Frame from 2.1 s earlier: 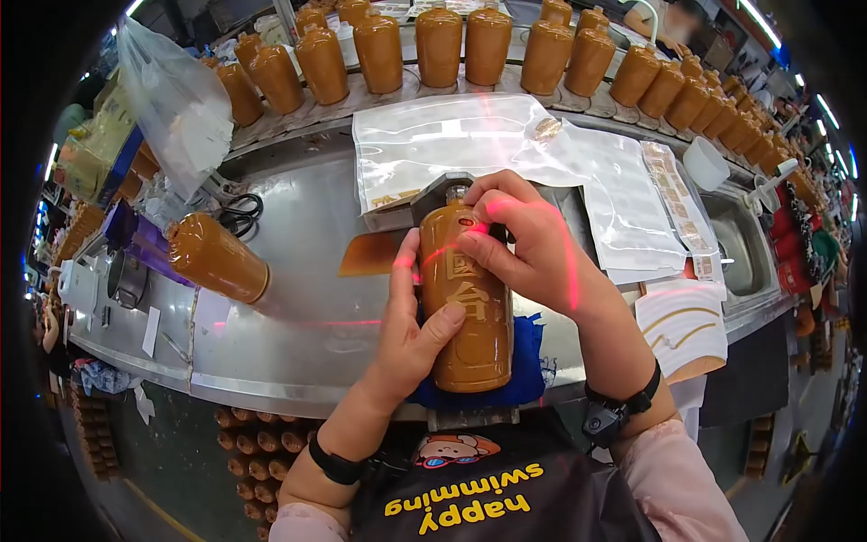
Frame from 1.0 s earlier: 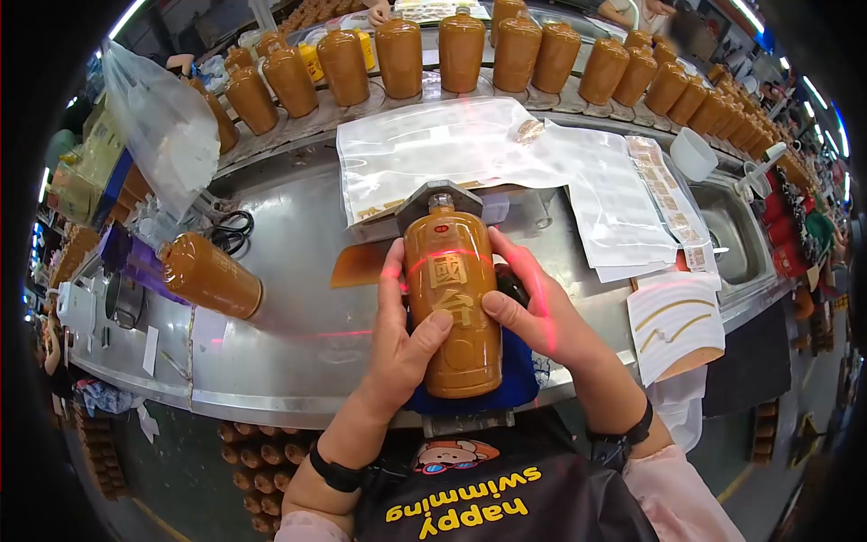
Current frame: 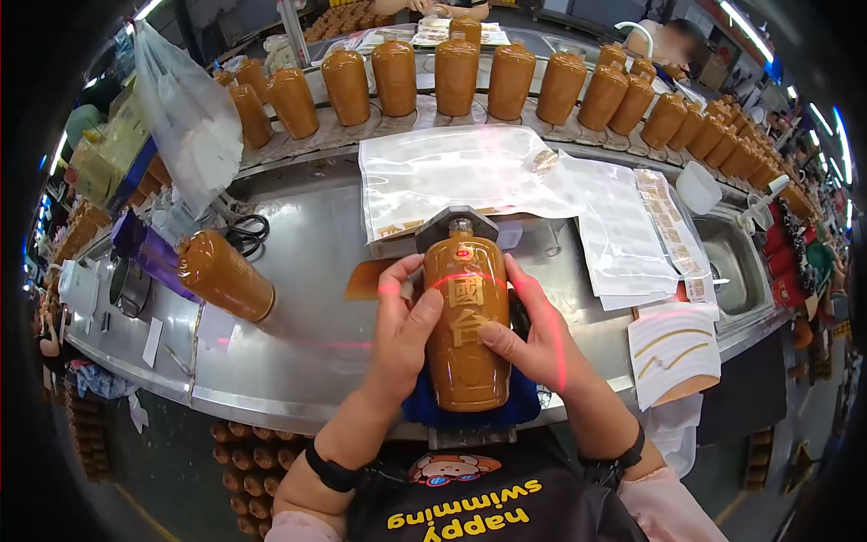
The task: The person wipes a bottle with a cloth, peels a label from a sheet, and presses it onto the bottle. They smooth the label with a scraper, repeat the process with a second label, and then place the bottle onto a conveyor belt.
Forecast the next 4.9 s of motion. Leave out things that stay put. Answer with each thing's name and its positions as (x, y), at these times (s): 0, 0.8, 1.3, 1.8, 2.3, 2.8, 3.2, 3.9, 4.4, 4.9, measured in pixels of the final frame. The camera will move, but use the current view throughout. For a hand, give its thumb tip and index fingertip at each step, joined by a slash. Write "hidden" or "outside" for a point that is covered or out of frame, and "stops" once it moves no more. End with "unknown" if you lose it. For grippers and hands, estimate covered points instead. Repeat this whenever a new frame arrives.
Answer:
dark green scraper: (518, 312) (517, 313) (517, 310) (511, 264) (458, 230) (515, 260) (516, 276) (516, 300) (521, 299) (437, 318)
left hand: (438, 295)/(420, 258) (455, 295)/(454, 260) (434, 238)/(438, 215) (448, 250)/(440, 226) (455, 317)/(468, 289) (436, 253)/(448, 228) (400, 278)/(394, 242) (442, 328)/(443, 267) (495, 420)/(508, 361) (478, 406)/(428, 328)
right hand: (478, 332)/(509, 257) (478, 333)/(509, 257) (479, 331)/(508, 259) (478, 268)/(486, 231) (458, 235)/(443, 214) (506, 248)/(501, 229) (478, 343)/(471, 328) (518, 276)/(509, 272) (526, 279)/(523, 270) (470, 330)/(453, 322)

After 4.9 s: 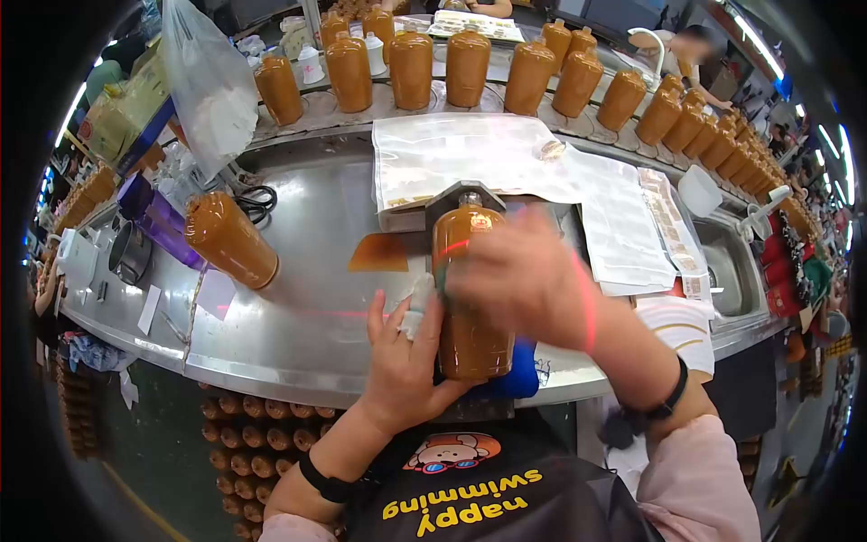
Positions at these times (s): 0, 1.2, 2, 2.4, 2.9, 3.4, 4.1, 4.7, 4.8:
brown ceramic bottle with gold characters: (473, 291) (490, 287) (494, 288) (485, 284) (475, 284) (475, 285) (488, 293) stops
dark green scraper: (447, 278) hidden (625, 269) hidden hidden hidden hidden hidden hidden
white translucent cover sheet: (619, 221) (619, 221) (619, 223) (614, 238) (596, 225) (609, 231) (628, 270) (714, 393) (675, 414)
left hand: (479, 376)/(436, 291) (464, 336)/(459, 272) (457, 338)/(447, 269) (446, 339)/(434, 269) (439, 345)/(417, 270) (440, 334)/(418, 268) (445, 327)/(428, 256) (435, 317)/(418, 256) (441, 322)/(420, 254)
right hand: (478, 293)/(463, 281) (661, 256)/(654, 254) (614, 282)/(617, 275) (610, 184)/(602, 177) (582, 157)/(574, 150) (597, 157)/(595, 154) (650, 243)/(649, 230) (731, 410)/(731, 412) (743, 349)/(739, 347)

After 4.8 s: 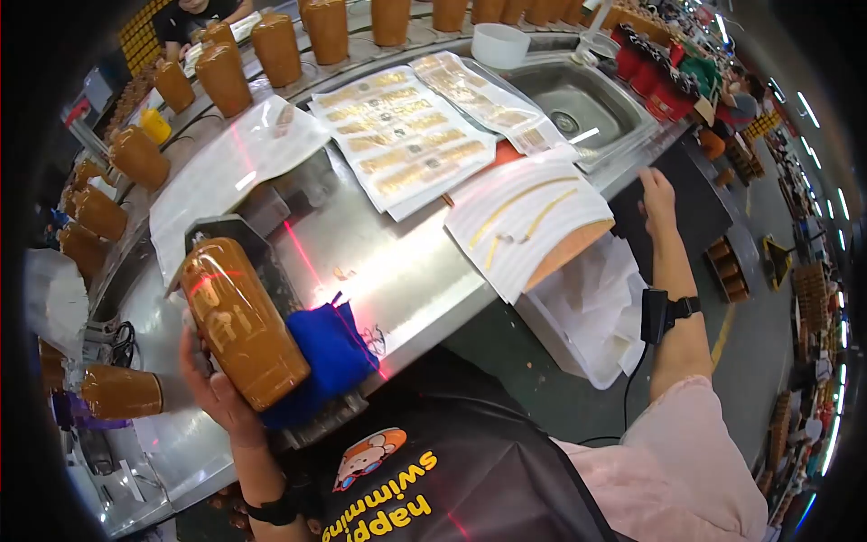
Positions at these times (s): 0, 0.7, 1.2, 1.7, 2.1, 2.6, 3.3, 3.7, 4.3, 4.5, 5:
dark green scraper: hidden hidden hidden hidden hidden hidden hidden hidden (311, 316) (284, 336) (284, 335)
gold label strip with green emblem: (366, 89) (356, 92) (304, 81) (191, 389) (261, 378) (258, 361) (256, 359) (259, 357) (264, 356) (256, 359) (264, 356)
left hand: (210, 378)/(183, 325) (211, 381)/(196, 336) (202, 367)/(187, 320) (175, 405)/(187, 386) (232, 399)/(236, 401) (225, 378)/(232, 387) unknown
right hand: (637, 172)/(632, 172) (397, 72)/(406, 67) (322, 50)/(337, 42) (122, 346)/(123, 327) (304, 330)/(316, 328) (309, 320)/(322, 316) (308, 318)/(321, 315) (308, 317)/(321, 316) (292, 338)/(270, 282) (268, 377)/(252, 287) unknown

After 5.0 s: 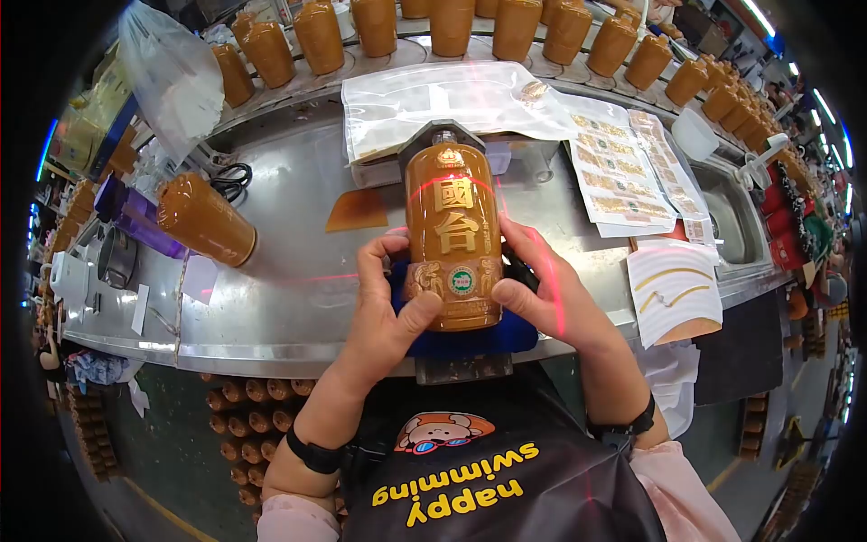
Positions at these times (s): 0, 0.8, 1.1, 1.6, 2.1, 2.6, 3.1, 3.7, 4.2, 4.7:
dark green scraper: (517, 275) (517, 273) (519, 273) (515, 272) (516, 273) (523, 272) (535, 280) (538, 275) stops
gold label strip with green emblem: (461, 280) (459, 279) (454, 278) (454, 278) (456, 278) (459, 277) (464, 278) (466, 277) (474, 276) (479, 275)
left hand: (442, 299)/(402, 238) (456, 342)/(401, 237) (451, 331)/(406, 231) (406, 271)/(395, 228) (443, 335)/(393, 268) (473, 331)/(406, 242) (475, 335)/(416, 247) (444, 282)/(401, 209) (453, 259)/(405, 200) (456, 259)/(409, 198)

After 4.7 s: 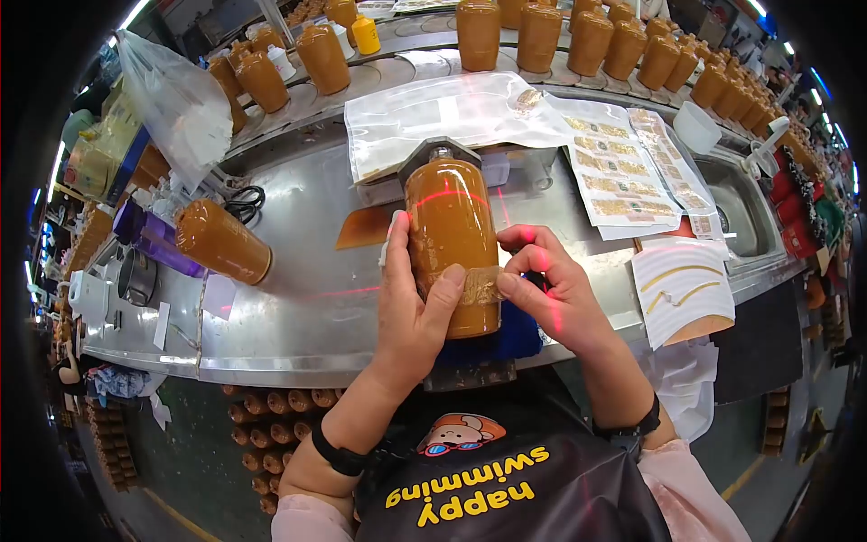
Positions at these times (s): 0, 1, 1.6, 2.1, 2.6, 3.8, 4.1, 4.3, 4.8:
brown ceramic bottle with gold characters: (452, 245) (456, 243) (454, 247) (457, 250) (466, 221) (455, 248) stops
dark green scraper: (535, 280) (519, 286) (500, 244) (526, 229) hidden (511, 315) (498, 253) (493, 262) (483, 325)
gold label strip with green emblem: (474, 285) hidden (456, 289) hidden hidden (460, 287) (453, 291) (458, 289) (456, 285)
left hand: (450, 270)/(406, 215) (486, 330)/(487, 276) (472, 330)/(398, 246) (464, 327)/(410, 246) (479, 337)/(410, 241) (474, 336)/(418, 249) (473, 341)/(404, 251) (475, 340)/(402, 251) (468, 337)/(397, 251)
right hand: (500, 285)/(507, 284) (521, 269)/(520, 247) (517, 248)/(520, 230) (522, 240)/(533, 223) (487, 332)/(499, 307) (502, 319)/(494, 300) (499, 260)/(499, 236) (490, 262)/(490, 239) (488, 329)/(470, 305)

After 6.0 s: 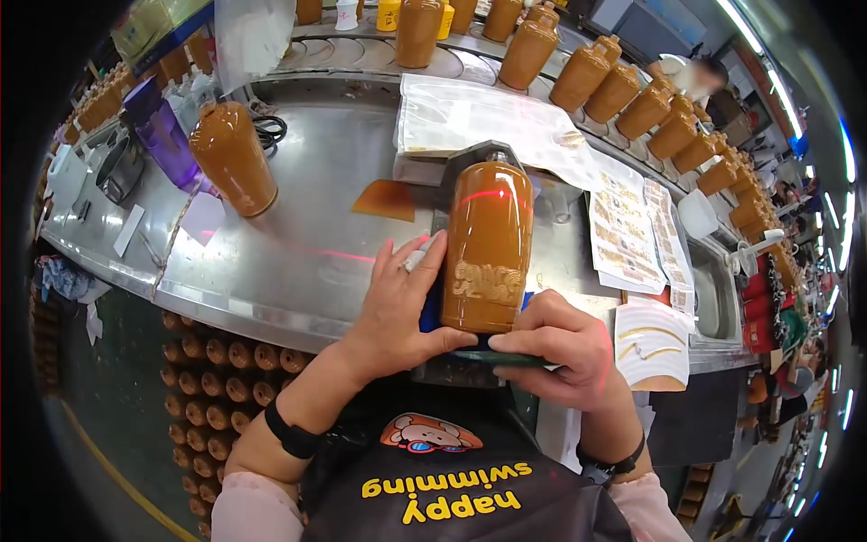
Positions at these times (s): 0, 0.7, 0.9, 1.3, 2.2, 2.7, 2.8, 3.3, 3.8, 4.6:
brown ceramic bottle with gold characters: (488, 245) (487, 245) (486, 246) (494, 246) (497, 247) (506, 248) stops
dark green scraper: (504, 356) (537, 305) (550, 303) (555, 304) (571, 312) (579, 315) (577, 310) (539, 299) (543, 299) (547, 298)
gold label strip with green emblem: (486, 283) (490, 282) (490, 283) (494, 284) (497, 286) stops
left hand: (469, 339)/(441, 235) (483, 278)/(445, 216) (468, 279)/(444, 221) (466, 270)/(484, 224) (462, 290)/(461, 266) (475, 276)/(468, 266) (484, 277)/(476, 266) (480, 280)/(476, 247) (474, 279)/(471, 241) (478, 273)/(484, 228)
right hand: (504, 347)/(504, 316) (530, 312)/(535, 289) (536, 312)/(545, 289) (547, 309)/(558, 289) (567, 315)/(579, 296) (583, 311)/(587, 293) (580, 309)/(583, 287) (518, 331)/(521, 287) (509, 338)/(514, 292) (509, 332)/(518, 280)

